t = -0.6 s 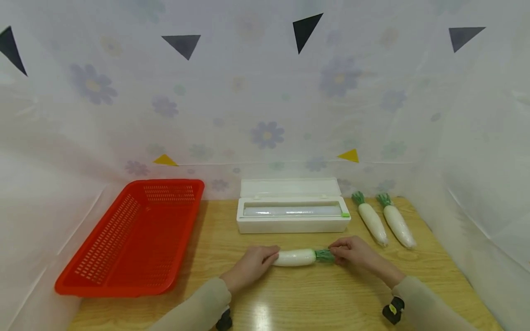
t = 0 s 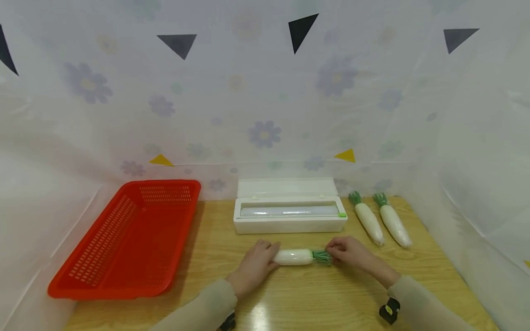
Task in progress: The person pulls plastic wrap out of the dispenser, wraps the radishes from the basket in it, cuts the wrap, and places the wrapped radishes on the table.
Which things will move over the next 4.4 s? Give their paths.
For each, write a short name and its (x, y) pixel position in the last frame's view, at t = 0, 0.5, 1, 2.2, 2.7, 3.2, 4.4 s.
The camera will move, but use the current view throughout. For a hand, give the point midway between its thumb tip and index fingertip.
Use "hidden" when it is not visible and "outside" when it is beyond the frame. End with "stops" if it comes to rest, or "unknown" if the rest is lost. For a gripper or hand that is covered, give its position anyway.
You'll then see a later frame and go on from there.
white radish with green top in plastic wrap: (296, 257) (296, 265) (292, 273) (309, 283) (316, 284) (352, 284) (365, 221)
left hand: (281, 257) (282, 274) (285, 279) (310, 297) (305, 293) (277, 272) (258, 261)
right hand: (328, 252) (325, 258) (320, 256) (313, 277) (318, 279) (352, 280) (367, 219)

